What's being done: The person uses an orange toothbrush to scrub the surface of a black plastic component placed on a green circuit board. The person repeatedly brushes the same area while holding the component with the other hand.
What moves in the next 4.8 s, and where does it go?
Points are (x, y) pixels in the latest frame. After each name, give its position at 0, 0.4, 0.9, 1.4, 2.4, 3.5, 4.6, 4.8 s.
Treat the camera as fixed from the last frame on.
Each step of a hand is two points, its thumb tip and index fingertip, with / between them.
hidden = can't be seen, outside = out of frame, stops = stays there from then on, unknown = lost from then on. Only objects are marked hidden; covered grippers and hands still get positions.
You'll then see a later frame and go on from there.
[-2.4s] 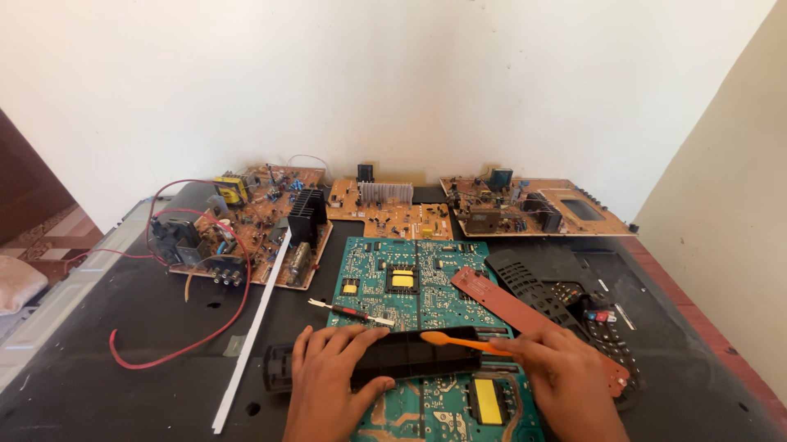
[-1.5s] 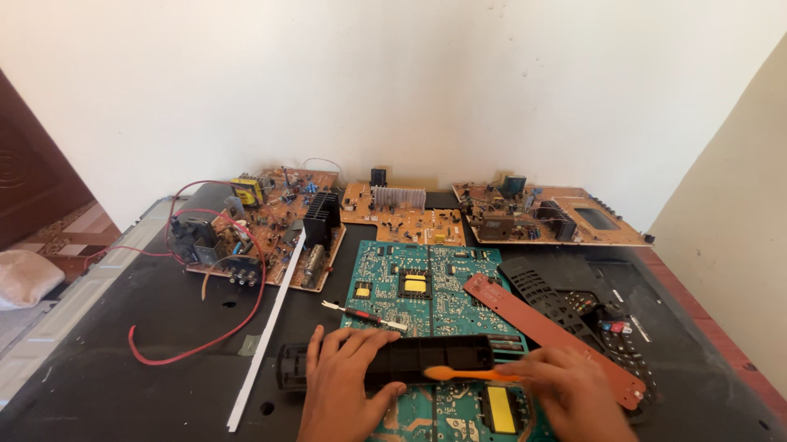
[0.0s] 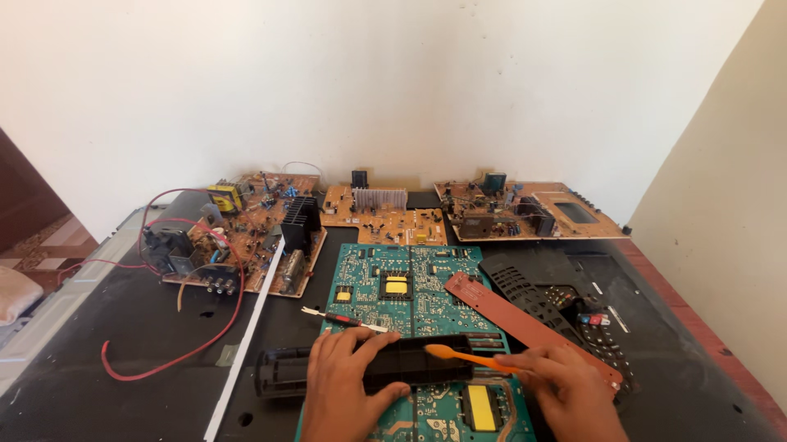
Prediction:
orange toothbrush: (477, 360) (446, 370) (478, 351) (499, 360) (459, 371) (454, 373) (454, 365) (442, 364)
left hand: (408, 396)/(395, 332) (410, 396)/(398, 332) (407, 394)/(395, 331) (410, 389)/(393, 328) (387, 384)/(376, 334) (404, 390)/(390, 334) (410, 390)/(393, 335) (413, 387)/(396, 333)
right hand: (518, 379)/(499, 350) (502, 381)/(470, 363) (527, 368)/(503, 347) (541, 383)/(515, 353) (500, 427)/(484, 389) (499, 390)/(468, 366) (489, 369)/(461, 356) (491, 377)/(466, 359)

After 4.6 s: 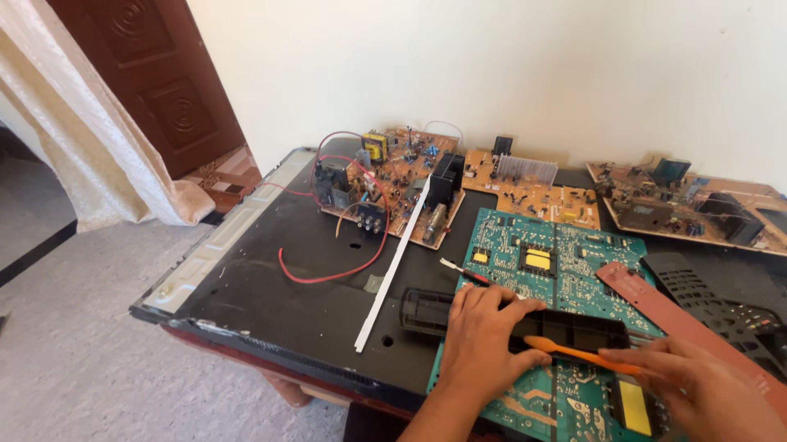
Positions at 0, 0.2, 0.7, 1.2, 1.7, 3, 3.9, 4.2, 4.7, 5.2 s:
orange toothbrush: (588, 357) (574, 353) (587, 361) (574, 361) (595, 369) (563, 364) (649, 320) (629, 334) (605, 355) (583, 396)
long black plastic casing: (510, 325) (512, 324) (514, 327) (508, 327) (507, 328) (509, 331) (524, 283) (553, 374) (556, 374) (565, 371)
left hand: (550, 365)/(540, 306) (553, 362)/(544, 304) (552, 364)/(542, 306) (550, 365)/(543, 307) (547, 369)/(546, 307) (551, 370)/(546, 306) (516, 242)/(548, 281) (587, 334)/(578, 342) (564, 394)/(553, 346) (540, 406)/(539, 345)
right hand: (633, 374)/(598, 351) (637, 383)/(605, 355) (632, 387)/(601, 356) (627, 391)/(600, 360) (638, 402)/(602, 363) (625, 401)/(585, 360) (667, 375)/(672, 334) (647, 380)/(649, 345) (618, 404)/(622, 360) outside/(614, 415)

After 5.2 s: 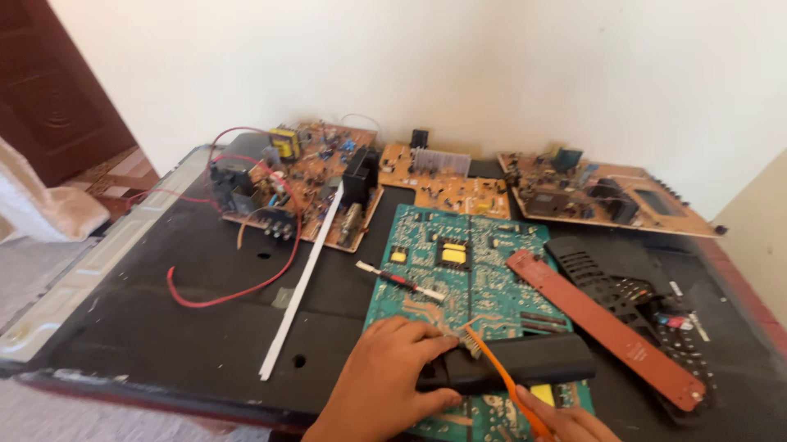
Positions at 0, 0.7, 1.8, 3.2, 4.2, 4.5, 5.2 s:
orange toothbrush: (504, 377) (486, 376) (529, 381) (558, 365) (564, 378) (561, 357) (563, 380)
long black plastic casing: (477, 367) (481, 363) (481, 352) (478, 352) (483, 349) (492, 342) (477, 349)
left hand: (456, 407)/(453, 343) (460, 383)/(448, 330) (461, 372)/(449, 323) (462, 369)/(450, 323) (462, 372)/(452, 325) (478, 364)/(465, 318) (461, 370)/(451, 324)
right hand: (543, 423)/(530, 391) (522, 418)/(505, 377) (568, 436)/(551, 390) (584, 405)/(573, 370) (615, 392)/(595, 378) (576, 370)/(563, 359) (605, 402)/(592, 385)

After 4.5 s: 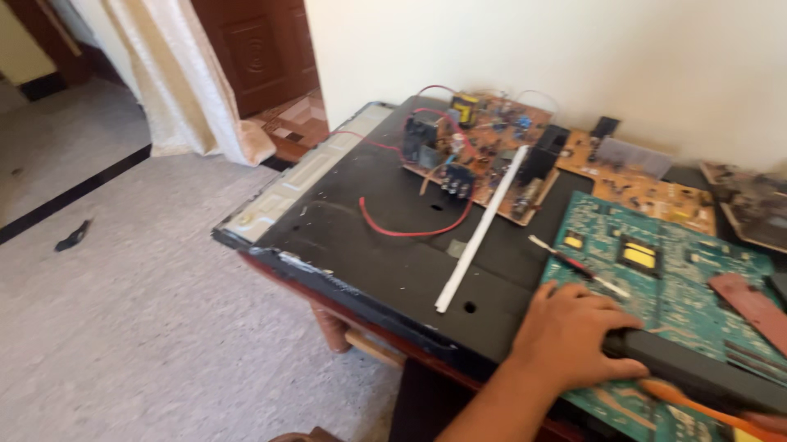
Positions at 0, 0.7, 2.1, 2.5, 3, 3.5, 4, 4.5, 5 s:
orange toothbrush: (713, 415) (721, 438) (725, 405) (676, 389) (675, 365) (634, 340) (648, 348) (640, 350) (657, 356)
long black plastic casing: (664, 361) (651, 360) (646, 362) (644, 361) (647, 361) (656, 365) (635, 358) (626, 353) (634, 354)
left hand: (640, 377)/(633, 327) (625, 375)/(622, 326) (620, 376)/(622, 327) (620, 375)/(622, 324) (625, 375)/(617, 317) (634, 377)/(625, 262) (602, 363)/(587, 305) stops
right hand: (734, 436)/(715, 417) outside outside/(770, 427) outside/(705, 398) (713, 416)/(699, 375) (663, 356)/(644, 336) (683, 364)/(661, 346) (698, 374)/(673, 352) (694, 372)/(661, 348)

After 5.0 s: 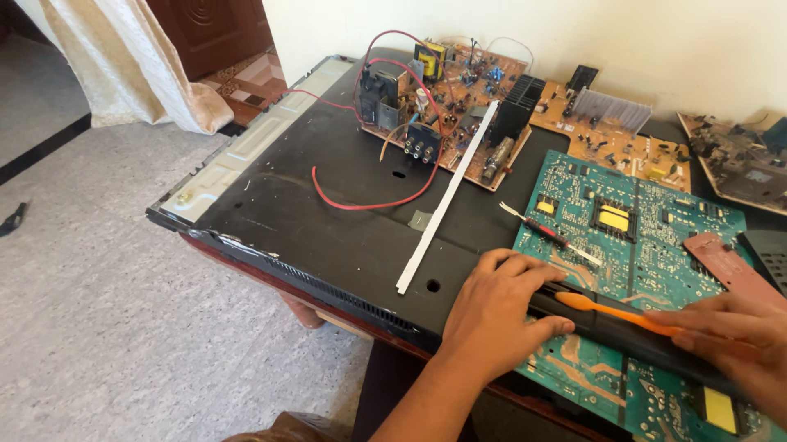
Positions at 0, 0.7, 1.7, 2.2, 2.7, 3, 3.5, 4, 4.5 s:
orange toothbrush: (630, 317) (656, 315) (705, 364) (677, 362) (680, 370) (642, 363) (663, 370) (690, 369) (718, 378)
long black plastic casing: (607, 323) (620, 325) (635, 337) (628, 333) (629, 332) (631, 332) stops
left hand: (571, 331)/(559, 274) (566, 330)/(556, 276) (602, 349)/(602, 292) stops
right hand: (666, 332)/(633, 309) (713, 352)/(686, 322) (762, 428)/(735, 390) (741, 441)/(700, 371) outside/(706, 376) outside/(667, 377) outside/(690, 387) (739, 432)/(717, 377) (759, 437)/(740, 377)

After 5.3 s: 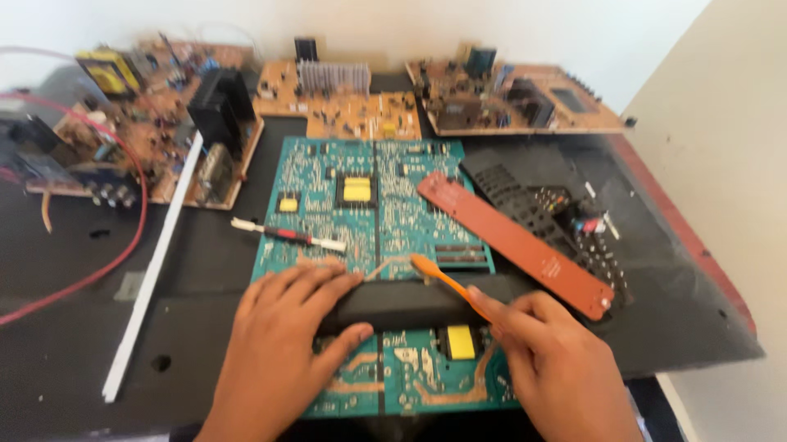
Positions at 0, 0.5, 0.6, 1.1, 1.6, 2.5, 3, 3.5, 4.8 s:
orange toothbrush: (461, 292) (435, 307) (424, 304) (461, 308) (468, 305) (575, 247) (558, 248) (597, 254) (451, 244)
long black plastic casing: (386, 306) (391, 303) (389, 300) (390, 299) (394, 296) (355, 197) (355, 198) (366, 197) (354, 204)
narrow red-brown circuit board: (513, 243) (513, 243) (513, 243) (513, 243) (513, 243) (530, 251) (527, 246) (538, 264) hidden
left hand: (368, 331)/(353, 279) (373, 331)/(358, 278) (373, 331)/(358, 278) (375, 327)/(360, 274) (374, 332)/(358, 274) (336, 216)/(318, 176) (338, 215)/(320, 176) (337, 214)/(325, 176) (323, 285)/(328, 267)
right hand: (504, 342)/(475, 296) (476, 347)/(441, 301) (470, 349)/(437, 303) (501, 353)/(478, 305) (514, 351)/(490, 311) (546, 302)/(596, 260) (557, 303)/(585, 266) (581, 317)/(599, 269) (443, 270)/(449, 273)

